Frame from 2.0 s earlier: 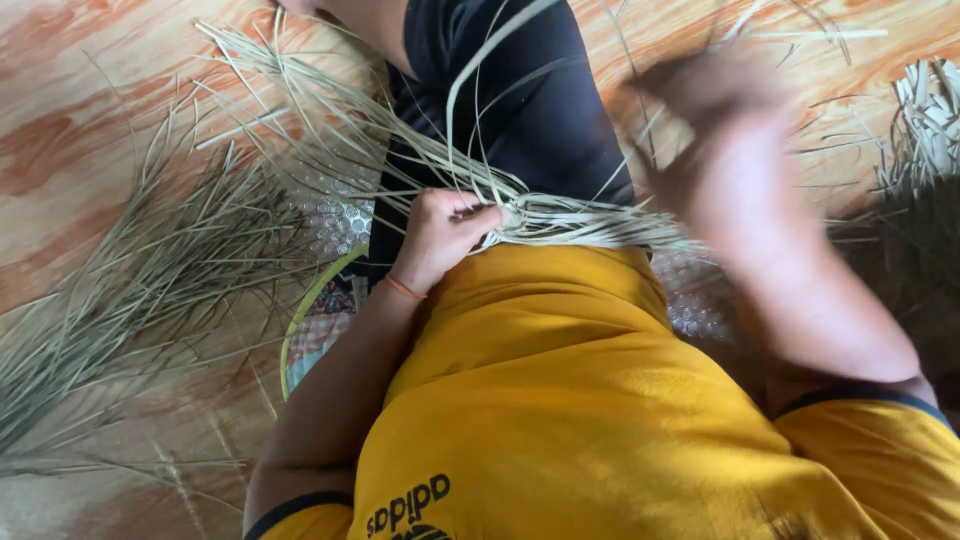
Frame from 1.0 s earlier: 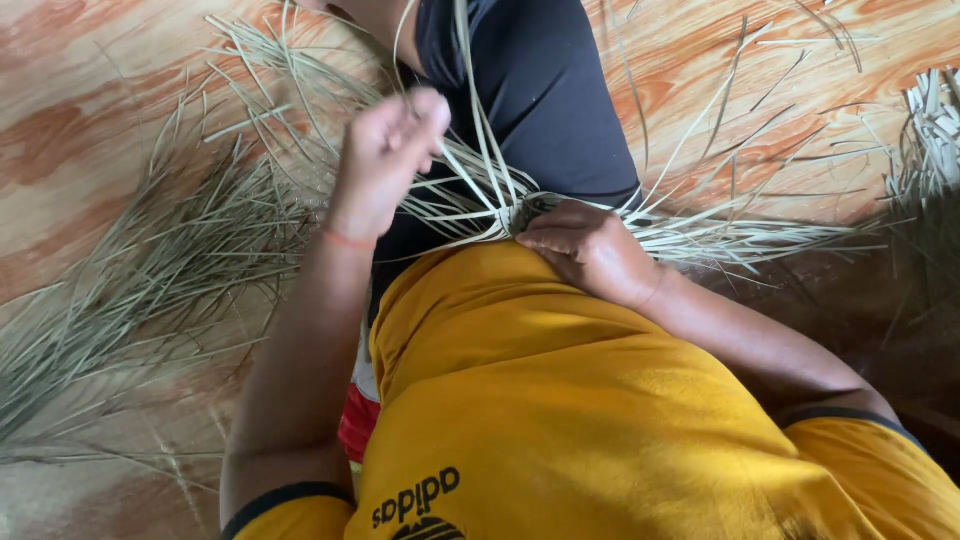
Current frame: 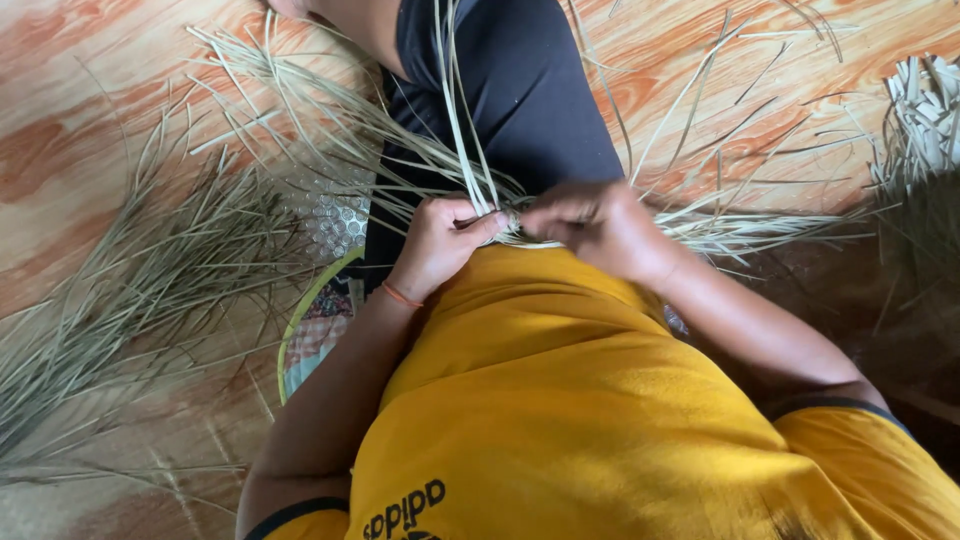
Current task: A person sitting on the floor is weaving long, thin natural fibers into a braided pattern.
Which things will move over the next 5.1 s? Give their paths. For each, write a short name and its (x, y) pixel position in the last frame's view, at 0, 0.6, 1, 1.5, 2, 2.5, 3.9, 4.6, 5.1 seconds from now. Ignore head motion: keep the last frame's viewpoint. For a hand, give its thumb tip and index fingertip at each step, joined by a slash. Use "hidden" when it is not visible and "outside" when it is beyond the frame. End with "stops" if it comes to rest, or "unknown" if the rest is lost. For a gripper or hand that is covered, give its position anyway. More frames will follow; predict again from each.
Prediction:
partly braided bundle of pale fibers: (510, 224) (510, 227) (500, 230) (498, 227) (498, 224) (497, 221) (478, 209) (498, 226) (500, 219)
left hand: (505, 220)/(488, 243) (507, 226)/(503, 212) (522, 222)/(512, 225) (479, 250)/(456, 191) (475, 182)/(459, 173) (473, 212)/(474, 208) (461, 213)/(468, 228) (480, 217)/(484, 232) (479, 220)/(486, 216)
right hand: (537, 231)/(525, 225) (505, 205)/(496, 203) (464, 207)/(448, 209) (467, 163)/(446, 122) (517, 245)/(520, 217) (517, 241)/(520, 220) (455, 229)/(469, 232) (541, 260)/(538, 247) (609, 257)/(613, 261)

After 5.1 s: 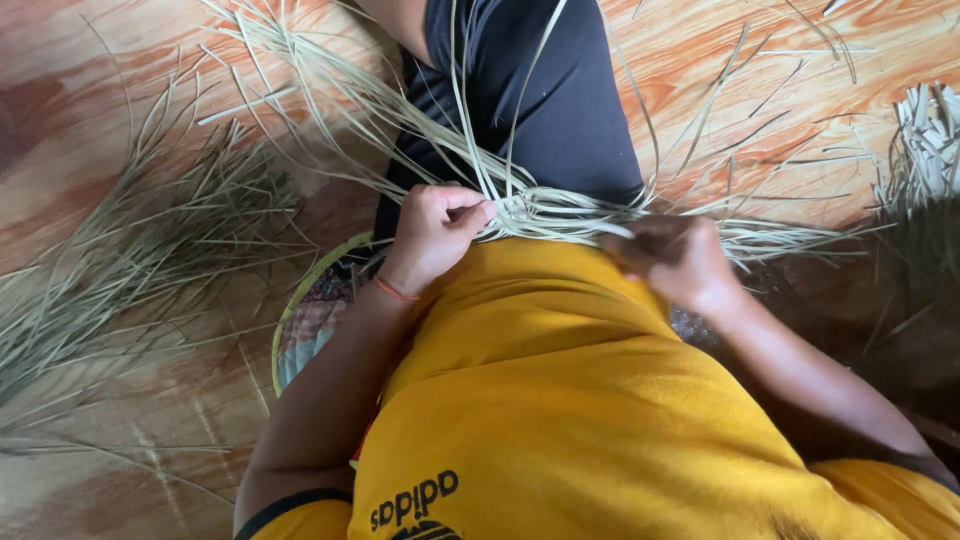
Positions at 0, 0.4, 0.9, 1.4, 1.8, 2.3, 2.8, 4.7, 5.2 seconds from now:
partly braided bundle of pale fibers: (510, 212) (512, 214) (508, 218) (509, 221) (506, 221) (503, 225) (502, 229) (518, 221) (518, 223)
left hand: (489, 211)/(496, 208) (494, 214)/(495, 215) (477, 216)/(485, 220) (477, 221)/(485, 222) (483, 221)/(496, 218) (485, 228)/(495, 223) (490, 230)/(496, 231) (496, 220)/(506, 222) (490, 223)/(489, 244)
right hand: (616, 258)/(620, 262) (750, 270)/(768, 263) (542, 230)/(536, 224) (543, 233)/(542, 235) (532, 228)/(539, 224) (520, 229)/(524, 219) (516, 223)/(509, 231) (594, 222)/(545, 149) (505, 220)/(506, 205)

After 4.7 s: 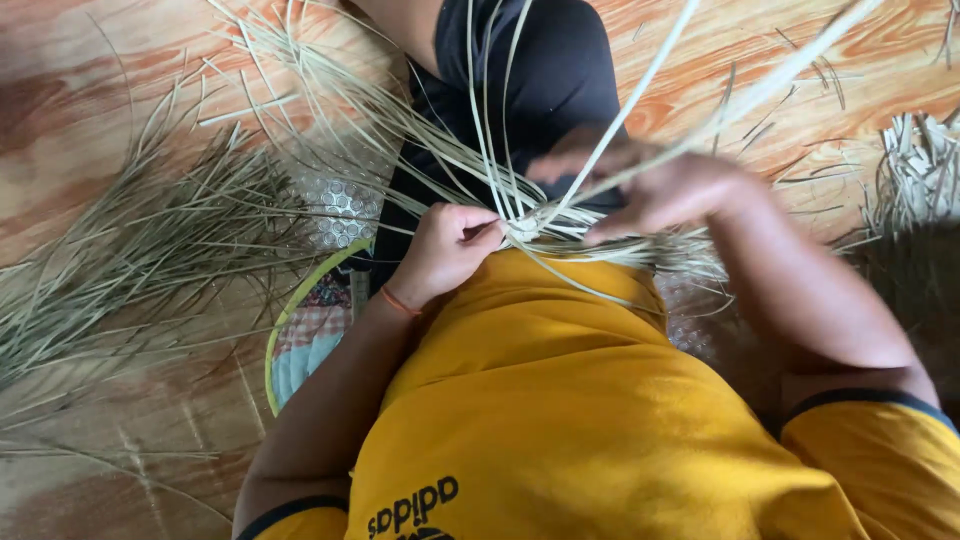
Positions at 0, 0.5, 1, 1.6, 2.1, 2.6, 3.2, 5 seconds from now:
left hand: (499, 228)/(508, 229) (493, 230)/(492, 250) (506, 221)/(507, 231) (507, 222)/(504, 236) (515, 225)/(509, 238) (517, 222)/(496, 252) (514, 225)/(509, 233) (516, 209)/(507, 232)
right hand: (595, 230)/(548, 158) (508, 227)/(509, 213) (525, 209)/(514, 205) (518, 221)/(518, 210) (526, 200)/(519, 197) (526, 219)/(526, 203) (531, 198)/(518, 190) unknown

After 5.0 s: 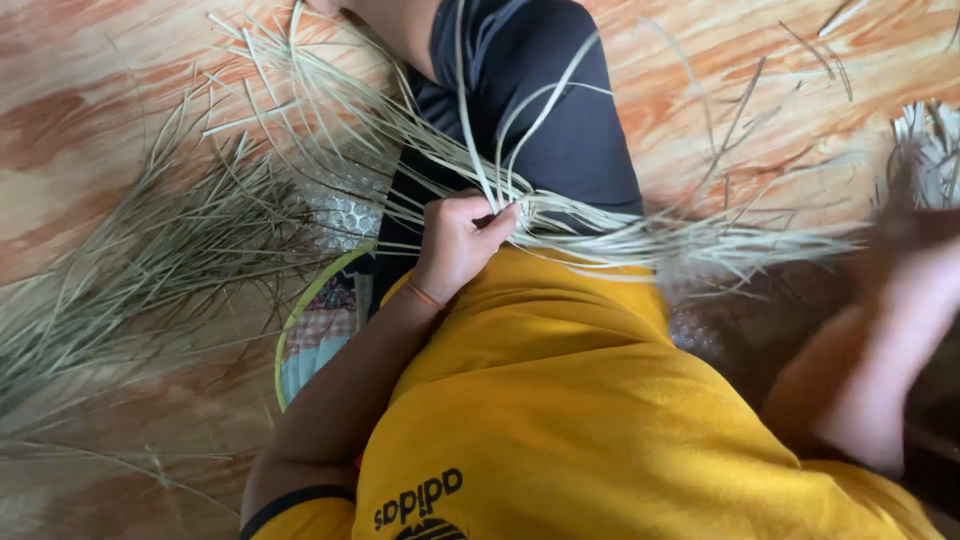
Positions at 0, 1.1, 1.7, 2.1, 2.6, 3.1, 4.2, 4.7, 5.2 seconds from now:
partly braided bundle of pale fibers: (521, 214) (526, 206) (532, 201) (529, 203) (523, 201) (521, 200) (519, 215) (518, 225) (544, 226)
left hand: (517, 209)/(507, 232) (342, 50)/(352, 47) (536, 204)/(498, 247) (530, 209)/(513, 185) (523, 207)/(513, 181) (516, 202)/(508, 175) (516, 195)/(511, 166) (468, 139)/(470, 149) (313, 188)/(318, 185)

